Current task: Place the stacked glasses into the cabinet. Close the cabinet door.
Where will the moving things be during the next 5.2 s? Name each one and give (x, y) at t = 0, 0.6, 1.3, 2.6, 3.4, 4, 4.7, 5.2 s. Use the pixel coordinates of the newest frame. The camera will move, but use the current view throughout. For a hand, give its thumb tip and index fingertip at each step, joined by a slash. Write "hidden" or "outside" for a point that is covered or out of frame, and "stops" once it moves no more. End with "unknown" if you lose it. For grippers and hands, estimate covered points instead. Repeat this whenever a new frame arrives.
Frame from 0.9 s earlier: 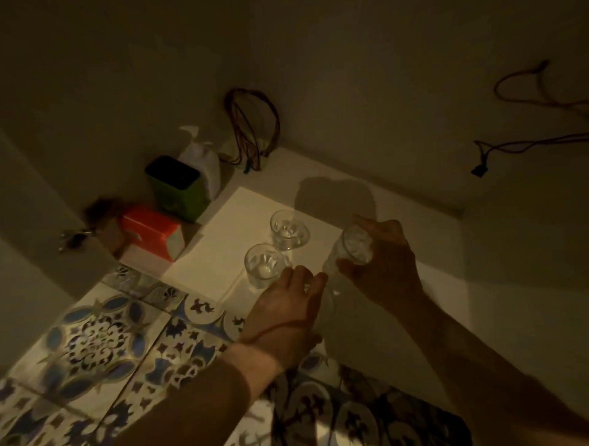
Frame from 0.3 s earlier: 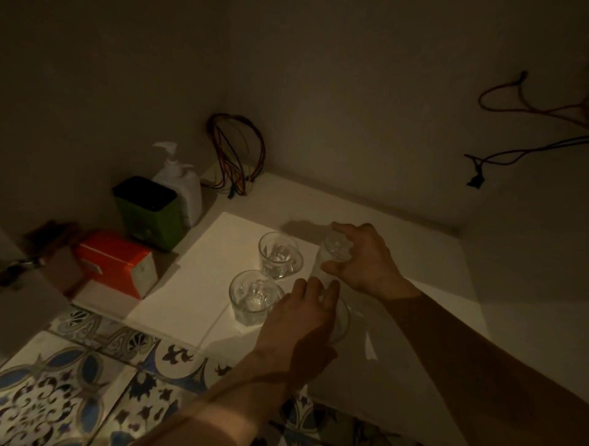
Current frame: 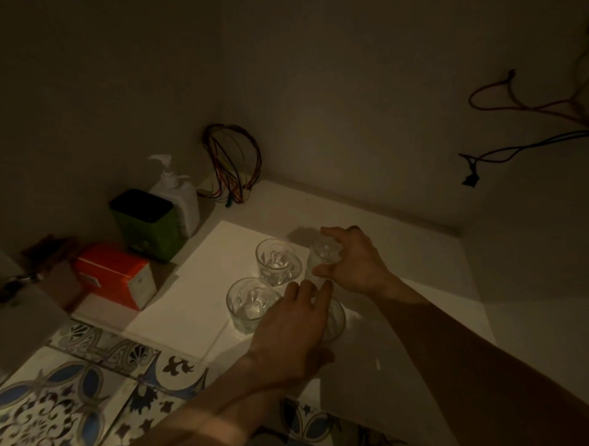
upside-down clear glass: (323, 256) (325, 259) (335, 261) (335, 261) (335, 261) (335, 261) (335, 261) hidden
left hand: (338, 349)/(329, 274) (335, 347)/(332, 278) (357, 367)/(340, 277) unknown
right hand: (310, 270)/(322, 227) (312, 278)/(321, 231) (338, 252)/(351, 233) unknown

